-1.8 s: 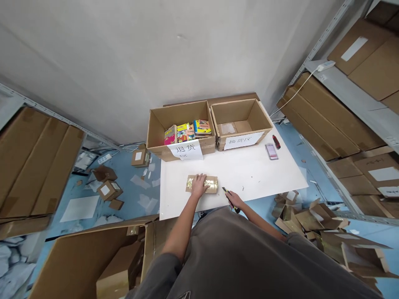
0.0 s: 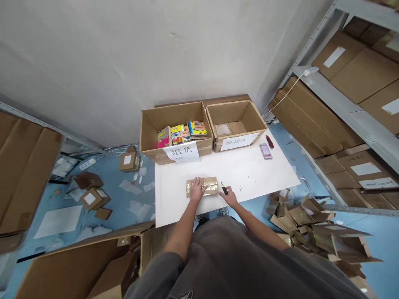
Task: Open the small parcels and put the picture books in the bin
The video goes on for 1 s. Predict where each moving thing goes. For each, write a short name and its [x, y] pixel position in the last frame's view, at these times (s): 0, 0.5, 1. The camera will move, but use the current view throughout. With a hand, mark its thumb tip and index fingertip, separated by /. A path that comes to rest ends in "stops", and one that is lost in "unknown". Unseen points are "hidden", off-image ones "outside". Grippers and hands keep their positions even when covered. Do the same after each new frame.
black and yellow utility knife: [224, 189] [214, 172] [223, 191]
left hand: [207, 185]/[204, 178] [203, 199]/[201, 190] [206, 200]/[211, 193]
right hand: [219, 192]/[223, 190] [208, 173]/[213, 173] [216, 193]/[221, 189]

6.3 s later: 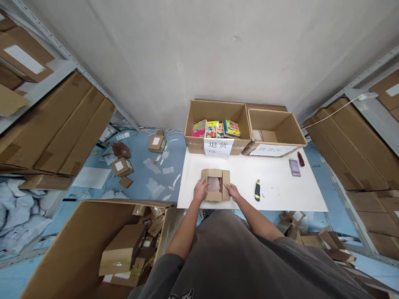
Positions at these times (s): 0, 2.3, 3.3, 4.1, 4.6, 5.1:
small taped cardboard parcel: [215, 185] [201, 183] [195, 183] stops
pink picture book: [214, 184] [199, 188] [234, 182] [242, 184] [238, 185] [239, 184]
white wrapping sheet: [214, 184] [200, 185] [234, 181] [244, 179] [233, 178] [238, 175]
left hand: [205, 186]/[209, 185] [196, 200]/[197, 201] [193, 201]/[194, 191] [239, 178]/[239, 179] [226, 182]/[224, 182] [237, 187]/[237, 183]
right hand: [225, 183]/[224, 185] [196, 186]/[194, 178] [229, 173]/[231, 170] [246, 194]/[245, 186] [246, 190]/[243, 184] [242, 194]/[240, 184]

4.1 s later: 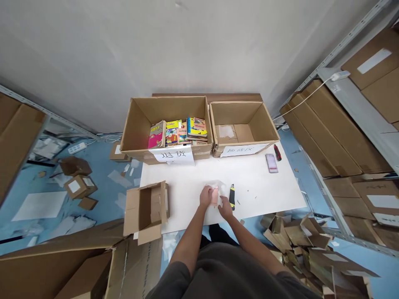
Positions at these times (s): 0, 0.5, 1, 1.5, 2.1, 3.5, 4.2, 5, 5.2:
pink picture book: [214, 196] [210, 197] [213, 196] [202, 178] [199, 173] [207, 176] [209, 174] [188, 134] [176, 136]
white wrapping sheet: [216, 191] [202, 194] [192, 195] stops
left hand: [210, 190]/[211, 191] [194, 199]/[192, 198] [207, 203]/[207, 197] [185, 200]/[189, 187] [195, 205]/[192, 184] [198, 202]/[192, 186] [206, 203]/[201, 184] [167, 135]/[160, 126] [161, 139]/[158, 132]
right hand: [221, 206]/[219, 197] [219, 203]/[217, 195] [215, 208]/[213, 196] [201, 206]/[202, 192] [195, 217]/[195, 191] [212, 207]/[211, 191] [223, 195]/[221, 181] [189, 133]/[195, 126] [192, 140]/[199, 132]

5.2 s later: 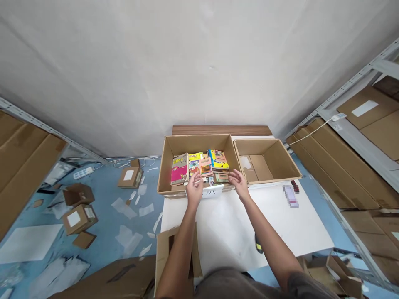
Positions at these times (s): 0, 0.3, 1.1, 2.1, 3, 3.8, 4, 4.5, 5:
small taped cardboard parcel: [176, 256] [176, 256] [176, 256] [187, 260] [194, 247] [329, 254] [386, 289] outside outside
white wrapping sheet: hidden [231, 244] [241, 234] [182, 264] [181, 258] [330, 260] [389, 288] outside outside
left hand: [203, 179]/[198, 171] [219, 201]/[218, 197] [240, 243]/[241, 237] [183, 296]/[181, 283] [187, 284]/[188, 276] [319, 282]/[316, 275] outside outside outside
right hand: [231, 179]/[233, 170] [242, 201]/[242, 193] [246, 247]/[244, 236] [178, 277]/[176, 263] [205, 275]/[203, 274] [339, 294]/[337, 291] outside outside outside

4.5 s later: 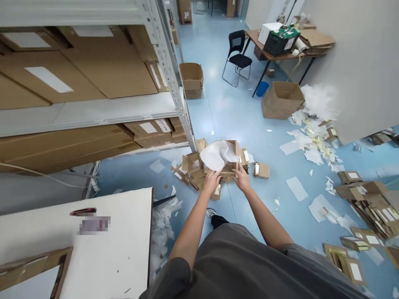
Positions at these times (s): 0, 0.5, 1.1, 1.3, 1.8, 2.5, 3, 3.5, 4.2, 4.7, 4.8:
small taped cardboard parcel: [227, 160] [214, 162] hidden hidden hidden hidden hidden hidden hidden hidden hidden
white wrapping sheet: [217, 155] [246, 162] hidden hidden hidden hidden hidden hidden hidden hidden hidden
left hand: [218, 176]/[221, 170] [206, 185]/[208, 176] outside outside outside outside outside outside outside unknown
right hand: [233, 176]/[232, 170] [226, 177]/[224, 167] [140, 264]/[123, 259] outside unknown

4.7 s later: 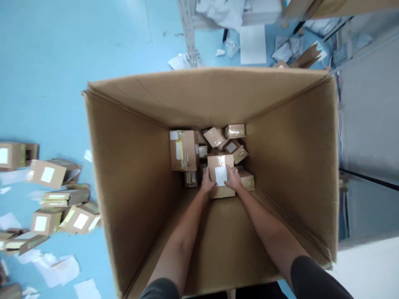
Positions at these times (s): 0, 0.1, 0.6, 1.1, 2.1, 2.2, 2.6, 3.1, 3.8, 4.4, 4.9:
larger taped parcel with white label: [221, 176] [221, 177] [229, 213] hidden outside outside outside outside outside outside outside
right hand: [226, 183]/[227, 166] [225, 184]/[227, 166] [240, 220]/[239, 188] unknown

